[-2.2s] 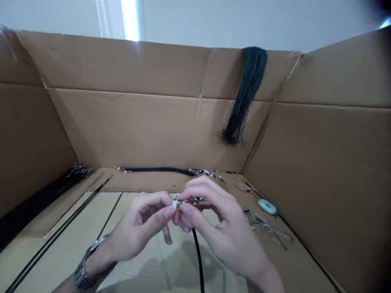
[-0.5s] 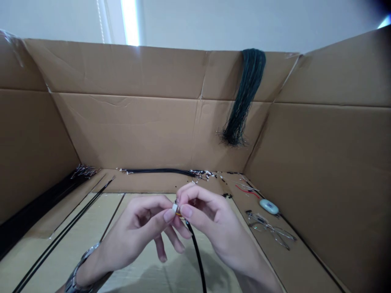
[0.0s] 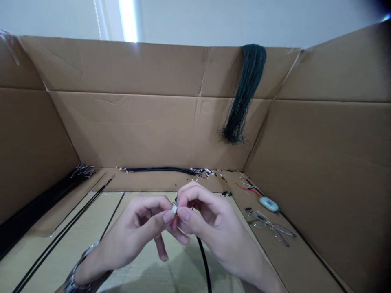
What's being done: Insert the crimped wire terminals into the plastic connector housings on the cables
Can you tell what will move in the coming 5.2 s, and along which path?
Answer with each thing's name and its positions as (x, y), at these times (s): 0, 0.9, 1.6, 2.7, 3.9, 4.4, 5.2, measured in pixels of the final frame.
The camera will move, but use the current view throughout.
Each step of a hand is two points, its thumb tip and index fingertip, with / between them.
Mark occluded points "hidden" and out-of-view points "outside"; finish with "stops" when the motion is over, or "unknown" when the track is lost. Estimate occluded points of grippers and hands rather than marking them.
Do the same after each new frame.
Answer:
small white connector housing: (174, 209) (173, 205) (170, 201) (175, 200) (174, 201) (175, 206) (178, 207)
black cable with crimped colored wires: (205, 262) (205, 257) (201, 256) (211, 270) (205, 259) (205, 257) (208, 260)
left hand: (181, 209)/(181, 231) (179, 206)/(183, 224) (178, 202)/(172, 225) (176, 202)/(186, 216) (178, 201)/(185, 220) (180, 206)/(189, 222) (178, 204)/(181, 207)
right hand: (176, 206)/(181, 217) (181, 192)/(183, 205) (172, 198)/(177, 206) (186, 205)/(187, 211) (186, 195)/(184, 187) (177, 199)/(178, 209) (181, 205)/(183, 214)

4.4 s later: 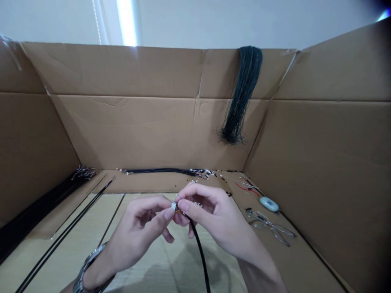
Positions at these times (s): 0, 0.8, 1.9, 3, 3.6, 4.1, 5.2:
small white connector housing: (173, 206) (177, 207) (176, 204) (171, 213) (172, 213) (173, 216) (166, 213)
black cable with crimped colored wires: (202, 256) (206, 260) (206, 259) (206, 275) (209, 277) (208, 273) (194, 267)
left hand: (179, 206)/(187, 222) (177, 205)/(179, 208) (175, 207)/(175, 224) (175, 217)/(172, 250) (178, 219)/(171, 252) (180, 221)/(174, 247) (168, 211)/(167, 254)
right hand: (175, 200)/(176, 209) (179, 205)/(181, 215) (183, 195)/(187, 208) (185, 216)/(184, 225) (181, 214)/(185, 228) stops

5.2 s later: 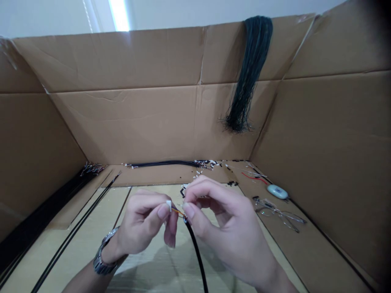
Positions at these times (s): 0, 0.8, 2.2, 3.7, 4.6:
small white connector housing: (169, 204) (176, 206) (175, 195) stops
black cable with crimped colored wires: (199, 256) (205, 262) (201, 253) (213, 261) (213, 262)
left hand: (171, 202)/(172, 243) (177, 204)/(178, 242) (178, 194)/(179, 223) (181, 191)/(185, 218) (180, 196)/(177, 225)
right hand: (185, 204)/(188, 217) (183, 209)/(188, 227) (179, 193)/(183, 201) (182, 202)/(186, 205) (183, 200)/(188, 208)

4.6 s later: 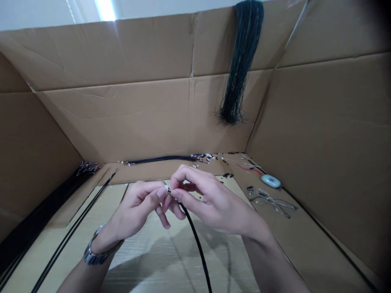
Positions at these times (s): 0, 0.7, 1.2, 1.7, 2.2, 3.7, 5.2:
black cable with crimped colored wires: (200, 247) (192, 247) (189, 243) (186, 233) (189, 235) (185, 237) (189, 241)
left hand: (169, 188)/(168, 216) (164, 185)/(162, 213) (165, 185)/(163, 211) (166, 184)/(169, 206) (171, 191)/(173, 216) (168, 192)/(150, 217) (167, 185)/(159, 213)
right hand: (171, 191)/(177, 199) (171, 198)/(168, 198) (172, 194)/(166, 197) (174, 189)/(169, 195) (174, 195)/(174, 198) (167, 196)/(171, 212) (174, 190)/(172, 202)

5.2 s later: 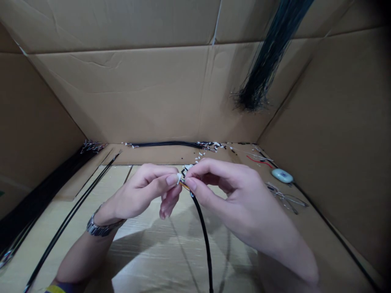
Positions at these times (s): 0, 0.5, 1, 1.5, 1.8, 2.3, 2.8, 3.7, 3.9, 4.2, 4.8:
small white connector housing: (179, 177) (177, 175) (177, 169) (177, 174) (175, 186) (175, 182) (180, 183) (183, 185) (184, 186) (184, 183) (185, 179)
black cable with crimped colored wires: (206, 242) (202, 243) (194, 235) (194, 232) (194, 243) (197, 241) (204, 246) (209, 248) (208, 247) (207, 242) (204, 235)
left hand: (179, 173)/(168, 203) (177, 174)/(155, 193) (177, 173)/(156, 188) (181, 173)/(162, 196) (177, 185)/(162, 214) (178, 182)/(164, 207) (179, 185)/(170, 208) (183, 189)/(175, 209) (184, 190)/(173, 211) (188, 187)/(181, 212) (185, 177)/(171, 195)
right hand: (187, 180)/(185, 193) (185, 184)/(184, 197) (187, 177)/(178, 186) (188, 172)/(182, 180) (177, 190)/(181, 191) (183, 187)/(183, 193) (186, 187)/(187, 194) (188, 191)/(191, 195) (189, 191)/(191, 195) (190, 188)/(192, 195) (190, 182)/(190, 189)

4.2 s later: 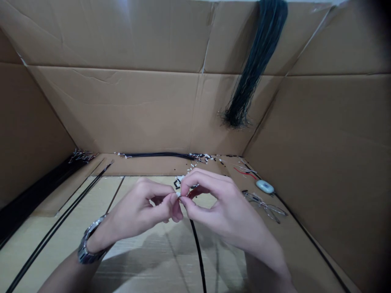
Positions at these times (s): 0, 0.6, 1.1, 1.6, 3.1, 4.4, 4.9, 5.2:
small white connector housing: (178, 194) (179, 189) (182, 183) (173, 229) (178, 227) (179, 227) (173, 238) (168, 246)
black cable with crimped colored wires: (199, 248) (196, 243) (204, 245) (219, 275) (207, 250) (212, 262) (218, 270) (208, 274)
left hand: (182, 197)/(174, 221) (179, 188)/(166, 206) (185, 184)/(174, 199) (176, 231)/(173, 247) (178, 230)/(179, 236) (176, 231)/(182, 230) (169, 248)/(172, 262) (161, 240)/(161, 251)
right hand: (184, 198)/(185, 204) (183, 193)/(183, 199) (187, 184)/(185, 190) (178, 228)/(176, 230) (181, 224)/(181, 228) (179, 228)/(178, 223) (179, 249)/(179, 252) (178, 241)/(174, 241)

